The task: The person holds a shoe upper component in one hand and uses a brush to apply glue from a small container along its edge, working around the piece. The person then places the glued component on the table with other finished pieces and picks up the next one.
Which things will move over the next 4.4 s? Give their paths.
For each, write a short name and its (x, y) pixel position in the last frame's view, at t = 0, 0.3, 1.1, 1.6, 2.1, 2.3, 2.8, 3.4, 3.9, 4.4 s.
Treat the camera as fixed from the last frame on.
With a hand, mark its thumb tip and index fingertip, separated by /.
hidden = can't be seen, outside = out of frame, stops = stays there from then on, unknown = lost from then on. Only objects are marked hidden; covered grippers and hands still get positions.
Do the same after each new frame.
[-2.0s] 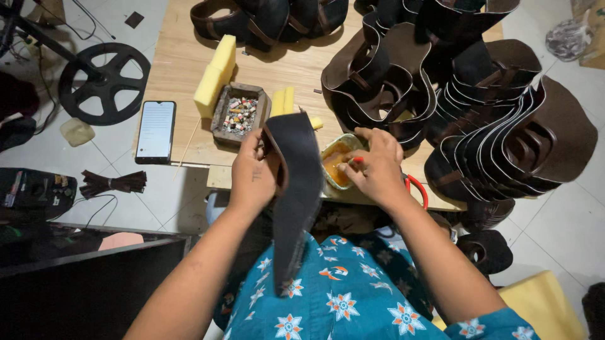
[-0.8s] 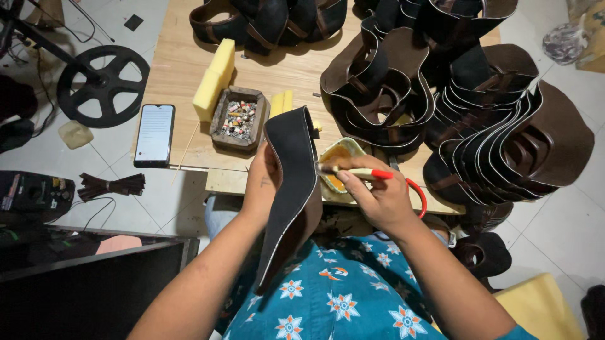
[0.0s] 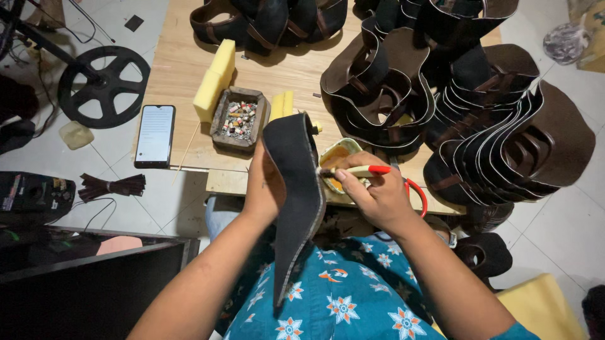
black and brown leather shoe upper: (297, 194) (304, 201) (303, 196) (282, 196) (287, 194) (320, 198) (270, 180) (286, 183) (291, 183) (286, 175)
glue brush with red-tipped handle: (357, 171) (362, 162) (367, 167) (365, 173) (362, 174) (373, 168) (354, 168) (388, 178) (374, 171) (373, 182)
left hand: (269, 146)/(284, 129) (302, 169)/(305, 149) (296, 185)/(307, 172) (298, 186)/(297, 173) (298, 187)/(293, 176) (297, 181)/(304, 173) (271, 179)/(276, 165) (303, 187)/(304, 155) (307, 191)/(309, 157) (301, 183)/(300, 149)
right hand: (341, 176)/(341, 171) (347, 166)/(345, 159) (347, 173)/(344, 165) (346, 175)/(345, 169) (348, 179)/(343, 169) (352, 169)/(352, 154) (342, 175)/(347, 168) (378, 180)/(373, 172) (364, 176)/(360, 164) (363, 187)/(360, 177)

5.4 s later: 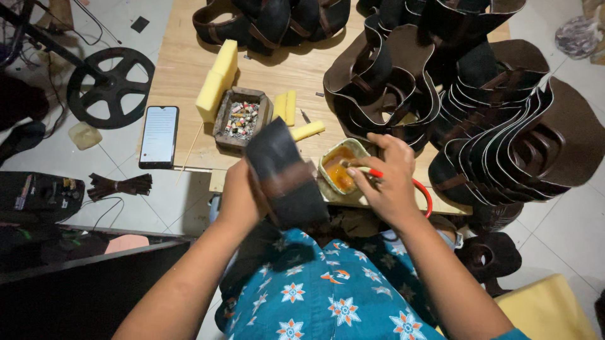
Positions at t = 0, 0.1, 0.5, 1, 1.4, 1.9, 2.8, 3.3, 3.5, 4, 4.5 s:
black and brown leather shoe upper: (285, 179) (256, 166) (285, 176) (285, 172) (320, 222) (260, 180) (281, 226) (279, 226) (298, 187) (273, 200) (279, 226)
glue brush with red-tipped handle: (364, 170) (371, 175) (387, 183) (374, 184) (386, 185) (390, 169) (379, 159) (379, 164) (379, 155) (368, 175) (389, 169)
left hand: (282, 176)/(276, 158) (279, 166)/(282, 154) (299, 162)/(311, 162) (306, 166)/(315, 163) (303, 182)/(314, 153) (256, 137)/(266, 128) (296, 184)/(310, 170) (290, 178)/(303, 150) (262, 182)/(282, 134) (249, 170)/(259, 119) (289, 179)/(307, 171)
right hand: (352, 173)/(357, 163) (357, 181)/(359, 174) (378, 185)/(373, 177) (364, 186)/(362, 179) (373, 184)/(369, 179) (389, 168)/(378, 160) (360, 162)/(361, 153) (364, 164)/(365, 157) (368, 158)/(365, 150) (353, 179)/(357, 169) (379, 172)/(374, 162)

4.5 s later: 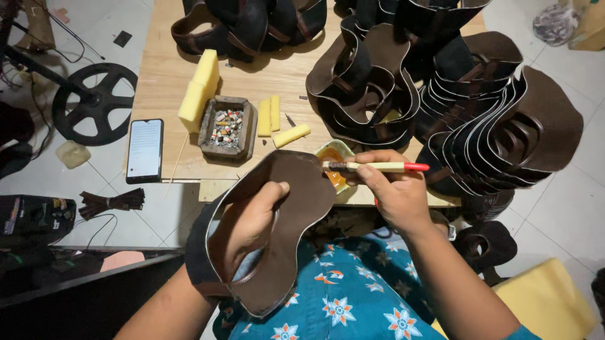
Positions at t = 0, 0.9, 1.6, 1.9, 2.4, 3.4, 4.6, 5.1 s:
black and brown leather shoe upper: (269, 231) (297, 214) (277, 201) (278, 201) (279, 202) (275, 208) (280, 211) (285, 207)
glue brush with red-tipped handle: (375, 167) (361, 149) (364, 150) (361, 160) (364, 153) (352, 142) (371, 172) (367, 171)
left hand: (276, 184)/(294, 174) (272, 177)/(282, 134) (285, 177)/(296, 162) (285, 178)/(292, 175) (286, 181)/(298, 167) (291, 194)/(303, 163) (266, 193)/(272, 174) (302, 181)/(307, 168)
right hand: (365, 170)/(360, 161) (348, 150)/(345, 142) (346, 150)/(346, 143) (341, 160)/(338, 156) (355, 157)/(350, 148) (336, 147)/(332, 137) (359, 177)/(358, 171) (355, 173)/(352, 165)

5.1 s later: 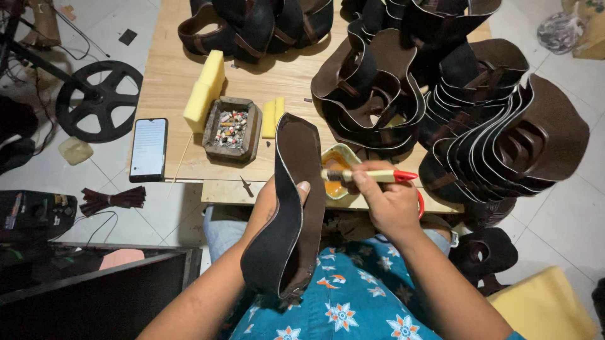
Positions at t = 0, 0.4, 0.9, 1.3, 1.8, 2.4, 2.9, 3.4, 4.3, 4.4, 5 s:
black and brown leather shoe upper: (288, 210) (294, 210) (293, 202) (296, 206) (286, 195) (280, 194) (283, 197) (286, 205) (268, 198) (271, 197) (265, 198)
glue brush with red-tipped handle: (371, 176) (377, 166) (370, 183) (381, 169) (369, 190) (362, 195) (360, 192) (367, 189) (355, 213) (349, 221) (356, 206)
left hand: (305, 184)/(311, 171) (310, 188)/(316, 173) (312, 177)/(315, 168) (316, 197)/(321, 190) (305, 184)/(307, 180) (296, 174)/(295, 195) (303, 180)/(304, 192) (300, 199)/(299, 199) (289, 183)/(292, 178) (287, 179)/(291, 173) (291, 182)/(296, 185)
right hand: (358, 177)/(355, 169) (364, 164)/(361, 160) (355, 189)/(352, 185) (365, 168)/(362, 160) (354, 194)/(350, 190) (352, 200)/(350, 189) (348, 196)/(344, 186) (358, 189)/(353, 182) (342, 222)/(339, 210) (337, 231)/(335, 220) (346, 217)/(342, 205)

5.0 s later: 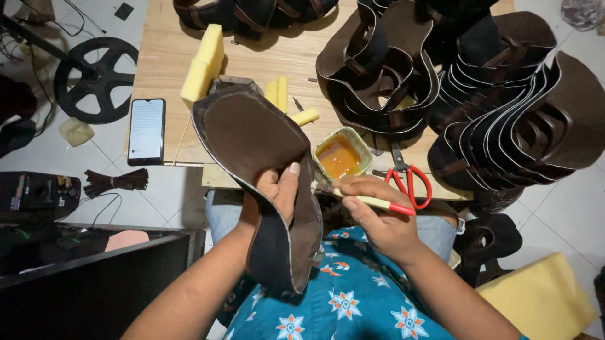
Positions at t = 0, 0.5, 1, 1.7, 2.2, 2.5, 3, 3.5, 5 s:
black and brown leather shoe upper: (268, 184) (269, 182) (289, 196) (295, 165) (287, 144) (256, 163) (322, 149) (501, 18) outside
glue brush with red-tipped handle: (365, 199) (357, 225) (399, 158) (385, 161) stops
left hand: (295, 168)/(299, 171) (285, 162)/(289, 163) (283, 169)/(281, 156) (256, 165)/(259, 144) (244, 146)/(247, 121) (272, 136)/(279, 130) (314, 180)/(290, 132) (302, 167)/(289, 172) unknown
right hand: (351, 205)/(348, 192) (339, 231)/(335, 218) (392, 157)/(391, 151) (401, 162)/(391, 168) (370, 191)/(362, 189) (328, 241)/(328, 177) (364, 207)/(337, 187) (508, 109)/(467, 99) outside

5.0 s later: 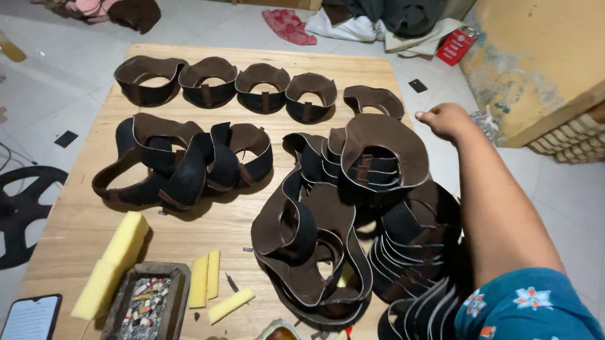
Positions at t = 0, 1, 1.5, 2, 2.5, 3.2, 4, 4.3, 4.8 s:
glue brush with red-tipped handle: outside outside outside (330, 323) (346, 323) outside outside outside outside
black and brown leather shoe upper: (284, 222) (288, 213) outside outside outside outside outside outside outside
right hand: (410, 111)/(426, 118) (305, 229)/(308, 221) outside (341, 307)/(334, 318) (358, 306)/(340, 305) outside outside outside outside

